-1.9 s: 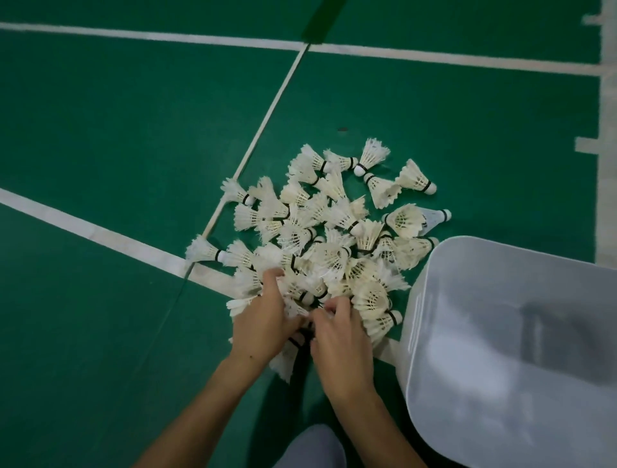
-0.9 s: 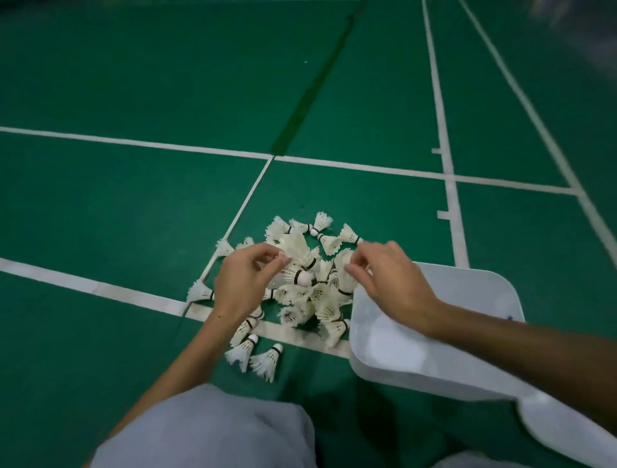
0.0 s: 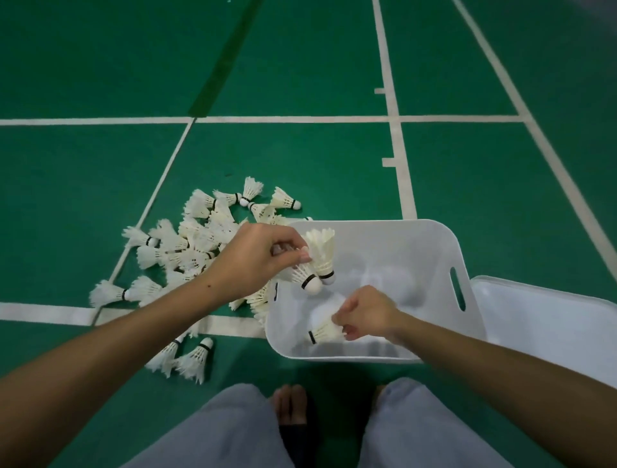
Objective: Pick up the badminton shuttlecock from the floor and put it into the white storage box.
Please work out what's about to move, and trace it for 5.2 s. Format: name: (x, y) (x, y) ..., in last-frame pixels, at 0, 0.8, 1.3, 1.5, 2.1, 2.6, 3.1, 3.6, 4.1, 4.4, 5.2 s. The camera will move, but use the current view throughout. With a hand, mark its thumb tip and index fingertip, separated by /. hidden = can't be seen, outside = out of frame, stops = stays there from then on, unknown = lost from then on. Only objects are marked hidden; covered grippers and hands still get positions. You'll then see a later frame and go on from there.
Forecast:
cream feather shuttlecock: (326, 333) (314, 339) stops
cream feather shuttlecock: (322, 253) (349, 267) (358, 291) (347, 319) (334, 326) stops
white shuttlecock with blue band: hidden hidden hidden hidden (330, 264) (334, 275) (376, 298) (359, 327) (344, 324) (347, 329) (347, 329)
white shuttlecock with black band: (306, 278) (325, 294) (317, 299) (316, 300) (328, 302) (320, 319) (310, 327) (301, 332) (305, 328) (323, 297) (374, 323)
left hand: (308, 255)/(305, 253) (341, 279)/(338, 275) (330, 287)/(332, 268) (329, 288)/(332, 273) (331, 304)/(341, 285) (323, 320)/(339, 301) (320, 296)/(338, 292) (334, 328)/(335, 327) (338, 320)/(346, 309) (341, 293)/(350, 291) (332, 340)/(341, 318)
right hand: (335, 320)/(342, 322) (382, 294)/(388, 256) (367, 297)/(378, 302) (358, 331)/(363, 328) (361, 293)/(360, 297) (337, 293)/(320, 262) (370, 289)/(379, 292) (366, 318)/(372, 323) (354, 341)/(355, 338) (358, 295)/(357, 275) (386, 327)/(395, 331)

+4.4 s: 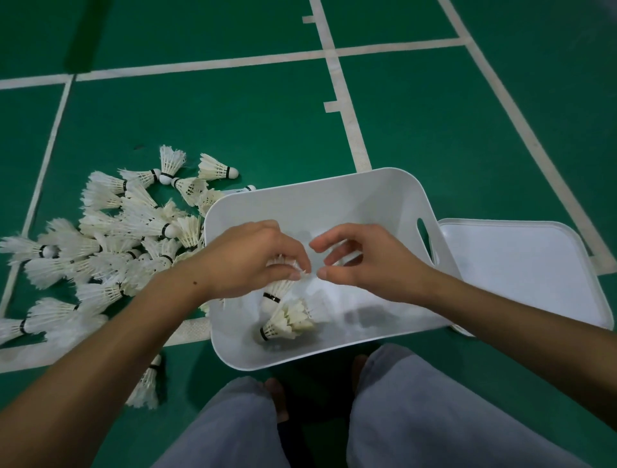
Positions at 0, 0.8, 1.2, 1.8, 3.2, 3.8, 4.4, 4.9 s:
white shuttlecock with black band: (278, 288) (343, 298) (331, 319) stops
bluish plastic shuttlecock: (242, 189) (242, 189) (242, 189) (242, 189) (250, 178) (270, 113) (368, 269) (345, 298)
cream feather shuttlecock: (217, 169) (217, 169) (217, 169) (217, 169) (217, 169) (216, 98) (308, 233) (322, 260)
cream feather shuttlecock: (209, 200) (209, 200) (209, 200) hidden (219, 184) (220, 122) (295, 264) (309, 279)
left hand: (301, 275)/(310, 269) (300, 324)/(306, 296) (297, 320)/(315, 291) (236, 216)/(245, 214) (232, 178)/(193, 152) (238, 128)/(206, 116) (317, 286)/(296, 239) (323, 303)/(310, 262)
right hand: (321, 273)/(315, 248) (357, 297)/(367, 299) (335, 325)/(335, 316) (305, 229)/(313, 235) (249, 186)/(242, 169) (276, 132)/(280, 127) (363, 262)/(368, 267) (356, 294)/(377, 298)

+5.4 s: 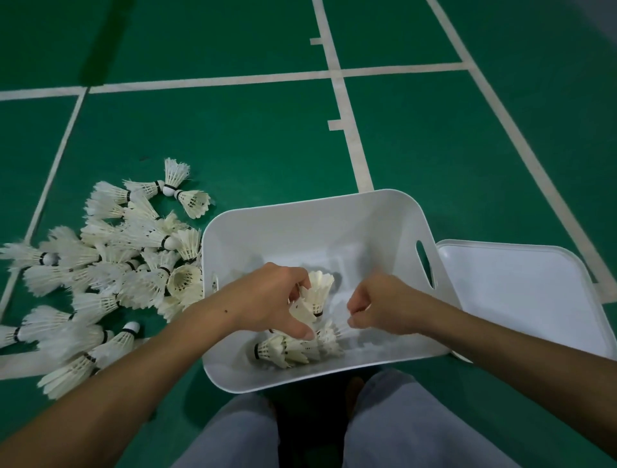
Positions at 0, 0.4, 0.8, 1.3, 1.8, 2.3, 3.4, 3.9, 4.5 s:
cream feather shuttlecock: (318, 290) (333, 289) (373, 292) (352, 334) stops
cream feather shuttlecock: (302, 311) (315, 305) (295, 318) (304, 319) (310, 287) (339, 277) (369, 332) stops
left hand: (314, 335)/(306, 291) (330, 328)/(330, 278) (300, 346)/(338, 292) (301, 346)/(343, 303) (321, 301)/(323, 258) (342, 262)/(333, 255) (338, 332)/(369, 316) (336, 319)/(348, 298) (168, 222)/(170, 228)
right hand: (350, 320)/(363, 322) (337, 292)/(340, 280) (385, 290)/(398, 298) (374, 344)/(375, 337) (364, 322)/(378, 321) (337, 292)/(343, 282) (384, 335)/(383, 333) (381, 314)/(392, 309) (222, 190)/(232, 195)

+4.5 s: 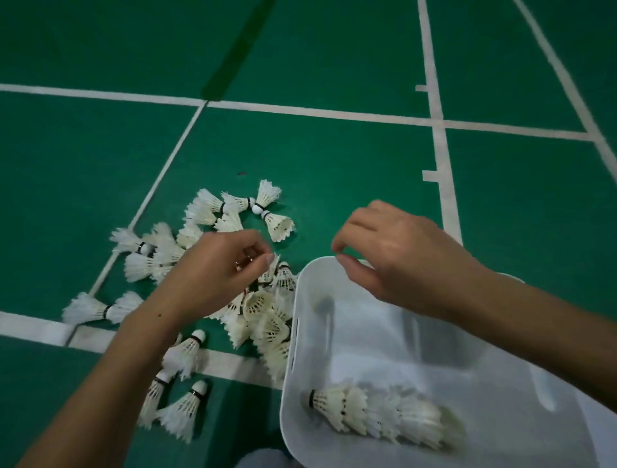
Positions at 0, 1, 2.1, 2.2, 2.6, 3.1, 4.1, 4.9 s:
white feather shuttlecock: hidden (321, 274) (364, 347) (353, 336) (329, 314) (335, 320) stops
bunch of feather shuttlecocks: hidden (277, 275) (356, 317) (354, 305) (348, 297) (354, 308) (337, 339) (355, 332)
left hand: (272, 258)/(271, 263) (276, 260)/(278, 253) (364, 298)/(356, 291) (363, 282)/(344, 279) (359, 275)/(334, 282) (365, 277)/(339, 292) (367, 350)/(351, 340) (348, 347)/(351, 342)
right hand: (343, 248)/(345, 250) (322, 273)/(311, 261) (378, 341)/(390, 356) (366, 332)/(373, 343) (340, 318)/(350, 325) (420, 321)/(417, 300) (373, 337)/(381, 346) (390, 338)/(388, 305)

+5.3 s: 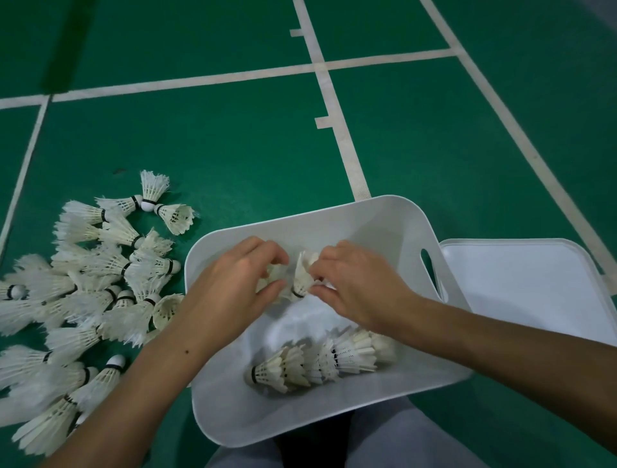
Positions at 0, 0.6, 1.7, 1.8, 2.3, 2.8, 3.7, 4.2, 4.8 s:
bunch of feather shuttlecocks: (273, 280) (277, 280) (289, 279) stops
white feather shuttlecock: hidden hidden (189, 286) (189, 286) (190, 285) (197, 247) (194, 238) (159, 186) (329, 275)
cream feather shuttlecock: hidden hidden hidden hidden (191, 320) (198, 316) (200, 322) (110, 238) (263, 299)
white feather shuttlecock: hidden hidden hidden hidden hidden hidden (203, 347) (141, 267) (276, 335)
left hand: (285, 283)/(286, 264) (279, 313)/(271, 276) (162, 310)/(157, 305) (178, 315)/(168, 303) (178, 313)/(175, 310) (198, 310)/(203, 312) (208, 353)/(207, 308) (160, 267)/(108, 219) (290, 344)/(268, 272)
right hand: (309, 282)/(316, 278) (303, 288)/(306, 289) (159, 205)/(163, 205) (169, 217)/(172, 218) (193, 280)/(192, 286) (212, 232)/(211, 238) (212, 222)/(209, 228) (202, 189)/(189, 180) (346, 270)/(338, 262)

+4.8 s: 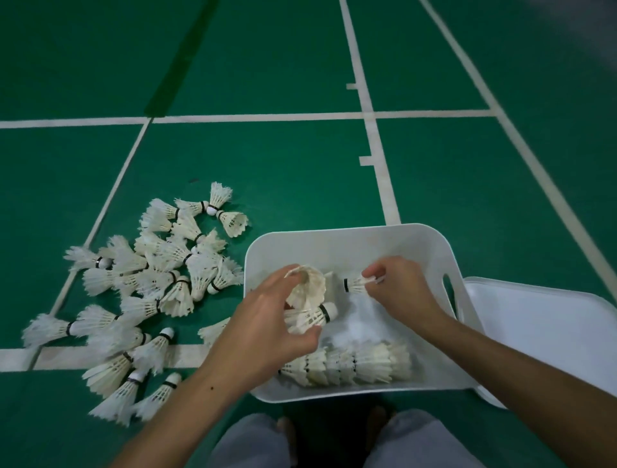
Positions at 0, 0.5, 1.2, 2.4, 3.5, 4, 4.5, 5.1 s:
white feather shuttlecock: (359, 285) (329, 283) hidden hidden (337, 288) stops
cream feather shuttlecock: (306, 288) (323, 300) (361, 290) (351, 284) (346, 287) stops
white feather shuttlecock: (312, 317) (324, 331) (333, 318) (326, 316) (374, 282) (365, 285) (345, 293) (345, 293)
left hand: (323, 325)/(312, 268) (340, 338)/(327, 281) (342, 326)/(350, 281) (340, 314)/(330, 294) (324, 313)/(310, 290) (330, 301)/(315, 278) (292, 263)/(292, 251) (257, 361)/(246, 328)
right hand: (373, 285)/(367, 277) (344, 291)/(339, 278) (364, 313)/(369, 310) (353, 287)/(356, 288) (382, 281)/(391, 295) (365, 287)/(377, 291) (316, 254)/(326, 261) (189, 263)/(199, 263)

